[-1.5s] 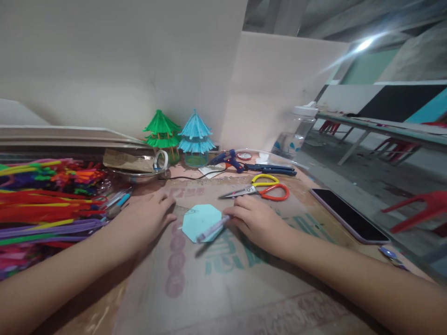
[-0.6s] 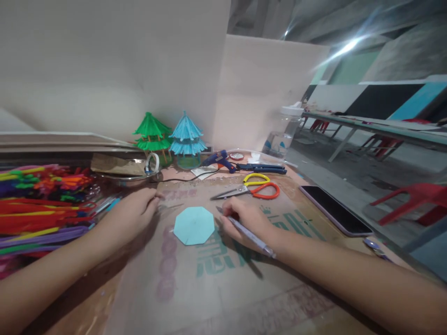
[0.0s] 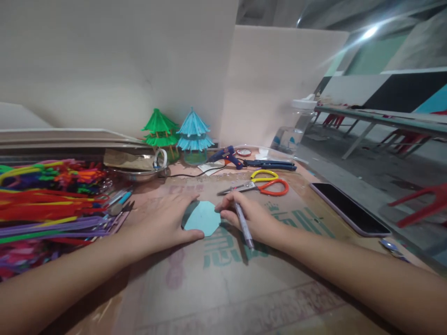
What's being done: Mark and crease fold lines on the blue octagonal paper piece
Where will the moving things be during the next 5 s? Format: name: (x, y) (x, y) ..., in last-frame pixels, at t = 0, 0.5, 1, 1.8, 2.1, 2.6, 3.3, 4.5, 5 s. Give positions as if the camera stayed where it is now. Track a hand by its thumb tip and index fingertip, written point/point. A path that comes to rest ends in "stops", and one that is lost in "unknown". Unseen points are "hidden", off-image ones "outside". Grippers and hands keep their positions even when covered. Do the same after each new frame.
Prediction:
light blue octagonal paper: (203, 219) (207, 224) (213, 243) stops
purple pen: (243, 223) (236, 232) (267, 220) (236, 196) (235, 197) (234, 197) (253, 205) (205, 205) (209, 207)
clear plastic triangle ruler: (180, 219) (182, 233) (184, 251) (188, 254) (188, 254) (187, 252) hidden (164, 205) (184, 243)
left hand: (201, 232)/(200, 198) (200, 243)/(200, 212) (201, 256)/(207, 228) (204, 262)/(207, 242) (205, 260)/(208, 241) (204, 258)/(207, 241) (198, 254)/(201, 238) (168, 200)/(175, 195) (179, 229)/(189, 242)
right hand: (219, 215)/(222, 210) (217, 233)/(218, 218) (228, 208)/(227, 212) (209, 209)/(223, 209) (207, 210)/(220, 211) (207, 210)/(220, 210) (223, 207)/(226, 202) (225, 211)/(218, 206) (231, 207)/(225, 207)

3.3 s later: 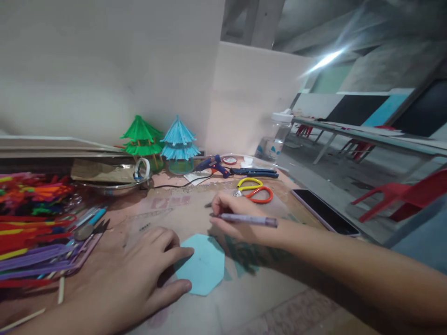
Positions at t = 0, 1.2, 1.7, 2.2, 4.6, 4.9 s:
light blue octagonal paper: (200, 263) (200, 263) (200, 263) (204, 265) (191, 236) (190, 236)
purple pen: (244, 219) (194, 220) (197, 221) (260, 239) (238, 270) (235, 274)
clear plastic triangle ruler: hidden (146, 223) (170, 267) hidden hidden hidden
left hand: (186, 279)/(189, 258) (151, 217)/(159, 210) (164, 251)/(176, 265) (184, 308)/(204, 272) unknown
right hand: (213, 222)/(216, 217) (215, 225)/(207, 220) (220, 220)/(214, 219) (219, 219)/(220, 218) (208, 251)/(204, 230) (202, 262)/(198, 235)

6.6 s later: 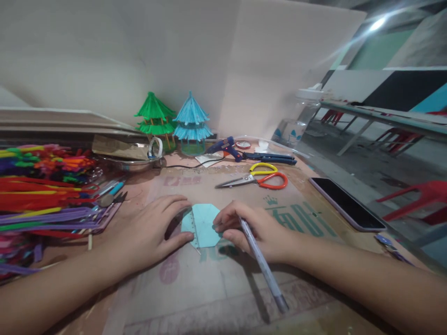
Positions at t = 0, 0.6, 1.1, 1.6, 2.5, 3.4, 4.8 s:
purple pen: (261, 260) (249, 242) (258, 248) (265, 247) (292, 227) (246, 240) (251, 246)
clear plastic triangle ruler: (187, 229) (187, 232) (186, 235) (179, 227) (171, 222) (206, 227) (210, 219)
left hand: (192, 232)/(192, 208) (195, 246)/(198, 210) (195, 246)/(197, 209) (176, 221)/(183, 210) (164, 230)/(160, 215) (208, 211)/(212, 209) (206, 234)/(207, 227)
right hand: (220, 235)/(220, 227) (221, 217)/(220, 208) (224, 220)/(222, 218) (221, 220)/(222, 220) (246, 227)/(241, 220) (221, 221)/(228, 214) (239, 221)/(232, 227)

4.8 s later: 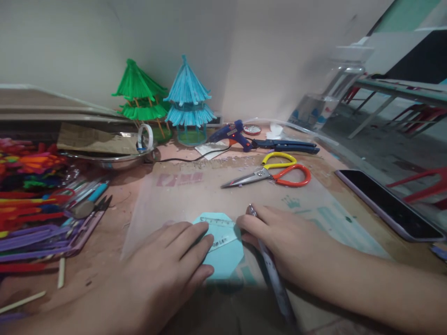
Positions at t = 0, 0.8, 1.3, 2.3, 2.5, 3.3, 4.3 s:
purple pen: (271, 268) (277, 265) (271, 259) (297, 253) (333, 222) (243, 189) (244, 190)
left hand: (212, 264)/(212, 242) (200, 252)/(213, 242) (198, 256)/(215, 239) (206, 260)/(214, 242) (208, 261)/(214, 243) (197, 257)/(214, 245) (192, 264)/(212, 256)
right hand: (252, 232)/(244, 240) (260, 232)/(241, 238) (257, 232)/(240, 239) (260, 235)/(252, 236) (265, 202)/(257, 214) (200, 206)/(219, 205) (206, 207)/(223, 205)

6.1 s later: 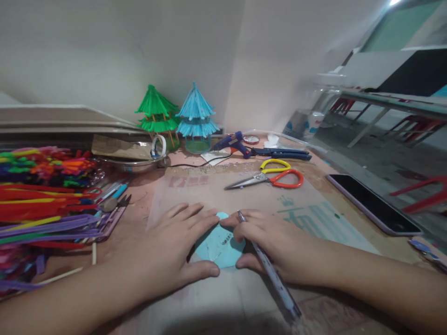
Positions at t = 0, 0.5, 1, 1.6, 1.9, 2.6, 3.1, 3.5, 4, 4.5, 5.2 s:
purple pen: (269, 268) (273, 251) (271, 261) (272, 258) (272, 253) (274, 258) (274, 257) (274, 259) (274, 259) (318, 215) (253, 199)
clear plastic triangle ruler: (219, 238) (224, 242) (226, 247) (223, 235) stops
left hand: (212, 270)/(220, 218) (209, 272)/(210, 232) (218, 263)/(204, 249) unknown
right hand: (234, 265)/(235, 250) (244, 232)/(244, 237) (239, 251)/(240, 244) (244, 235)/(238, 240) (246, 232)/(240, 237) (249, 239)/(240, 242) (250, 241)/(239, 242) (249, 240)/(240, 243) (247, 239)/(239, 243) (297, 223)/(273, 225) (215, 212)/(224, 214)

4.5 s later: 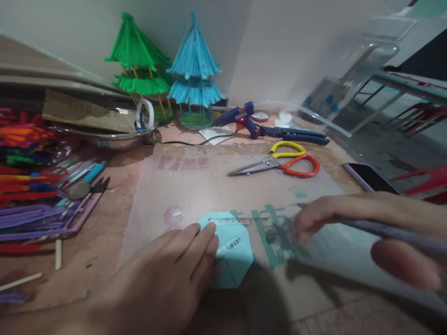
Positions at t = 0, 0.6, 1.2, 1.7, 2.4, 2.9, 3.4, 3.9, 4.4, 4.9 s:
light blue octagonal paper: (223, 248) (223, 248) (223, 248) (223, 248) (223, 248) (216, 257) (222, 256) (223, 258) stops
purple pen: (388, 234) (266, 193) (270, 211) (278, 196) (353, 164) (276, 261) (275, 255) (270, 255) (262, 255) (264, 269)
clear plastic triangle ruler: (224, 233) (224, 235) (224, 235) (224, 234) (221, 234) (219, 244) (222, 237) (222, 236) (221, 238) (222, 240)
right hand: (350, 244)/(296, 233) (214, 206)/(226, 210) (215, 215)/(224, 219) (223, 208)/(238, 212) (245, 175)/(256, 188) (245, 258)/(248, 254) (260, 240)/(249, 248) (251, 239)/(245, 239) (252, 238)/(242, 243) (255, 235)/(238, 241)

